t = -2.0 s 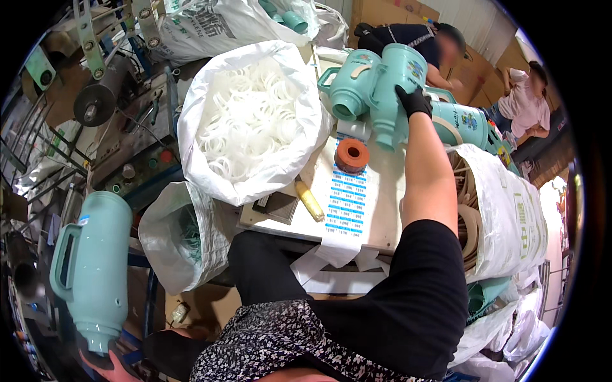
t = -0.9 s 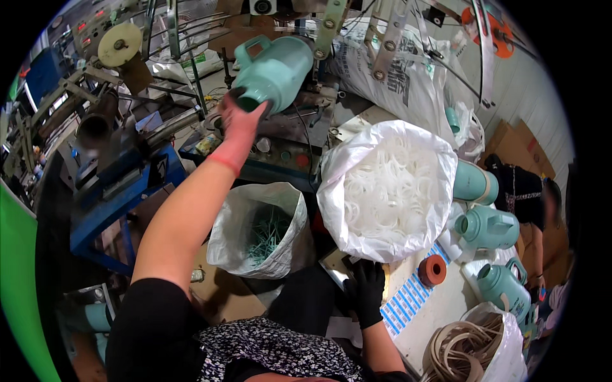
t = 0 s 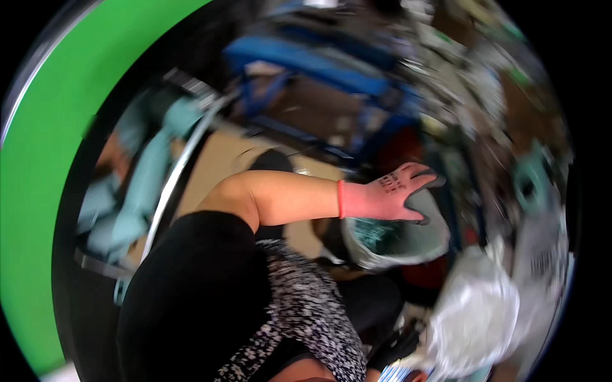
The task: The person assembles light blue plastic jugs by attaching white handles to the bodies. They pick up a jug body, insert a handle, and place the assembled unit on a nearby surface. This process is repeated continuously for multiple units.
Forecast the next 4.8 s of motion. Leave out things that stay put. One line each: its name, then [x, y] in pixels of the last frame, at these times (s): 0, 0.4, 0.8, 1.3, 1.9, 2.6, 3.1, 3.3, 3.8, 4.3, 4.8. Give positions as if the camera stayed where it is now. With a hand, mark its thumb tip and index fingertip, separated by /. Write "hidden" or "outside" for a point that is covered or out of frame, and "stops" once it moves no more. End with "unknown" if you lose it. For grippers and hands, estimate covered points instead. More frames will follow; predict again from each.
light blue plastic jug: hidden [112, 237] [110, 227] [231, 95] [351, 286] [439, 258] [433, 242] [431, 243] [345, 273] [351, 286] [362, 292]
white plastic ring: hidden hidden hidden hidden hidden hidden hidden [464, 321] [366, 277] [364, 305] hidden
left hand: [416, 216]/[427, 172] [152, 224]/[144, 217] [141, 226]/[146, 222] [141, 154]/[147, 123] [331, 215]/[335, 224] [401, 249]/[444, 215] [416, 238]/[441, 215] [402, 247]/[436, 222] [334, 279]/[369, 248] [338, 304]/[380, 283] [330, 333]/[370, 331]
right hand: [400, 332]/[415, 329] [384, 283]/[396, 272] [364, 274]/[373, 262] [357, 268]/[372, 252] [359, 346]/[381, 343] [414, 276]/[431, 276] [472, 316]/[471, 320] [459, 323]/[460, 320] [364, 279]/[372, 273] [342, 319]/[355, 312] [332, 338]/[334, 333]

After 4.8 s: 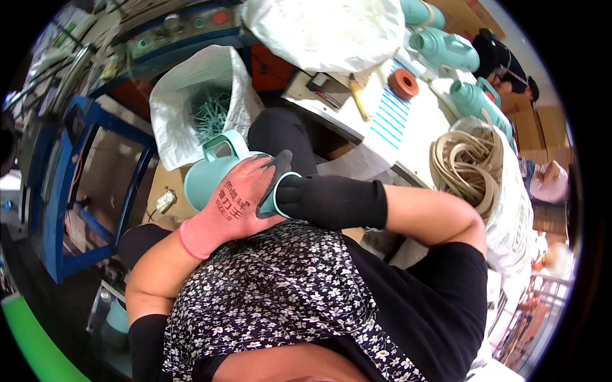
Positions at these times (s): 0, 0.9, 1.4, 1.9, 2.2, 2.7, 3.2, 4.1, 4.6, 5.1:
light blue plastic jug: [225, 181] [278, 168] [202, 155] [124, 205] [100, 240] [17, 203] outside hidden hidden hidden
blue and white sticker: hidden hidden hidden [189, 145] [113, 178] hidden hidden hidden hidden hidden
left hand: [282, 218]/[283, 166] [166, 173]/[163, 160] [99, 159]/[95, 141] [121, 176]/[112, 147] [82, 206]/[79, 198] unknown
right hand: [294, 212]/[287, 209] [335, 192]/[328, 181] [373, 137]/[376, 131] [212, 124]/[185, 66] [270, 208]/[240, 164] [82, 134]/[70, 109] [16, 151]/[18, 128] [241, 186]/[233, 173] [441, 128]/[452, 120] [481, 140]/[489, 138]

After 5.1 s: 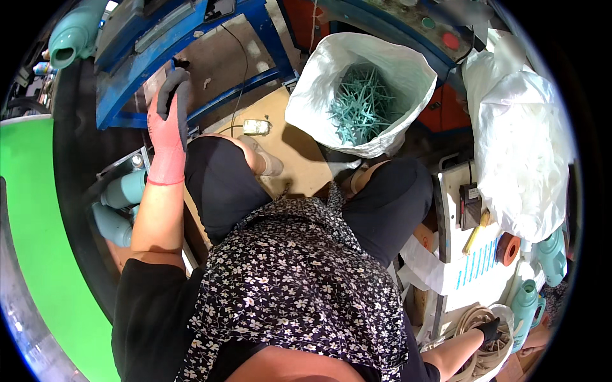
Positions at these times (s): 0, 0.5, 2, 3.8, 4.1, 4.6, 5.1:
light blue plastic jug: hidden hidden [365, 222] [267, 263] [276, 277] [430, 194] [552, 277]
beige curved handle: hidden [492, 299] [500, 266] [290, 86] [366, 98] [392, 140] [548, 280]
left hand: [185, 87]/[184, 74] [272, 48]/[275, 31] [228, 197]/[67, 46] [279, 153]/[294, 135] [301, 159]/[311, 126] [268, 91]/[294, 64] [336, 121]/[350, 89]
right hand: [501, 322]/[507, 326] [478, 298]/[483, 295] [482, 278]/[487, 276] [301, 304]/[314, 297] [302, 290]/[326, 315] [442, 245]/[474, 228] [537, 279]/[529, 284]

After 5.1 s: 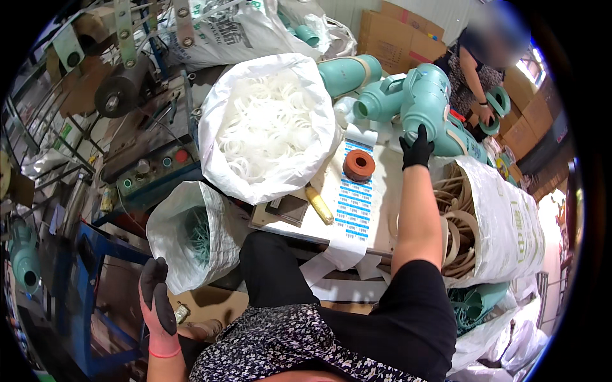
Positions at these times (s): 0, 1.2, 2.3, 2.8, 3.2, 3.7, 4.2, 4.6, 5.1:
light blue plastic jug: [426, 100] hidden hidden hidden hidden hidden hidden hidden [411, 112]
light blue plastic jug: [24, 256] [24, 256] [120, 90] [115, 102] stops
light blue plastic jug: outside outside outside outside outside outside outside outside [165, 340]
left hand: [158, 286]/[151, 263] [68, 264]/[54, 249] [121, 107]/[97, 126] [153, 269]/[121, 259] outside outside outside outside outside
right hand: [420, 124]/[428, 135] [371, 152]/[377, 136] [293, 225]/[287, 202] [297, 227]/[291, 213] [238, 268]/[225, 257] [222, 269]/[207, 265] [216, 280]/[201, 274] [168, 324]/[152, 316] [242, 261]/[225, 270]

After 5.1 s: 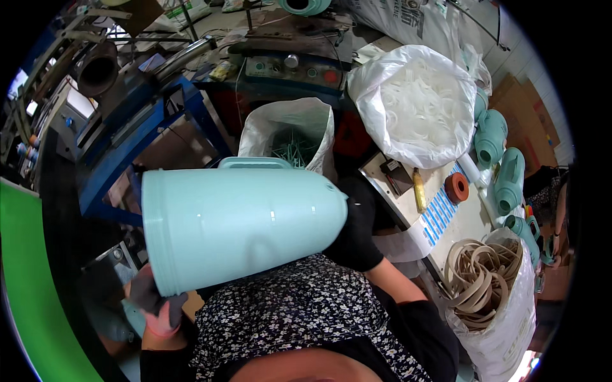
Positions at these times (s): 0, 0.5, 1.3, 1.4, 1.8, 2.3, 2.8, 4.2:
light blue plastic jug: [244, 227] [285, 159] [274, 132] [264, 129] [260, 228] [271, 234] [325, 227] [323, 200]
white plastic ring: hidden hidden hidden hidden [278, 197] [309, 202] hidden hidden
left hand: [179, 294]/[152, 268] [200, 197]/[180, 178] [220, 171]/[213, 150] [204, 187]/[190, 166] [265, 253]/[252, 205] [285, 250]/[272, 199] [330, 263]/[340, 217] [226, 150]/[226, 129]
right hand: [345, 195]/[323, 194] [369, 161]/[358, 167] [414, 111]/[416, 108] [416, 118]/[417, 109] [283, 196]/[274, 184] [312, 230]/[315, 218] [344, 260]/[338, 251] [431, 234]/[437, 227]

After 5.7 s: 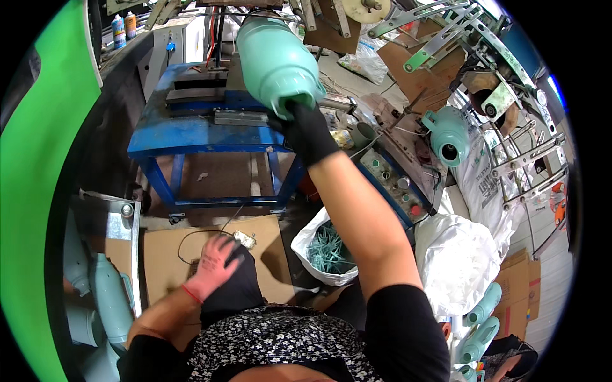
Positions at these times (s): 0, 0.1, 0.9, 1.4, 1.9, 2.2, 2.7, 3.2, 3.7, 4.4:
light blue plastic jug: [278, 63] [272, 51] [243, 55] stops
light blue plastic jug: [111, 298] [111, 298] [111, 298] [107, 296] [259, 292] [308, 288] [378, 243] [401, 235] [350, 314] [357, 325]
left hand: [238, 257]/[232, 238] [240, 260]/[235, 243] [170, 296]/[162, 289] [107, 299]/[105, 296] [186, 343]/[193, 311] [231, 286]/[234, 251] [372, 258]/[390, 230] [391, 268]/[419, 231] [351, 338]/[372, 303] [354, 294]/[367, 275]
right hand: [293, 95]/[287, 87] [283, 68]/[280, 64] [331, 275]/[327, 262] [346, 293]/[346, 280] [365, 280]/[352, 276] [393, 308]/[380, 304] [394, 266]/[401, 256] [452, 277]/[453, 282] [362, 340]/[365, 330] [360, 363]/[359, 358]

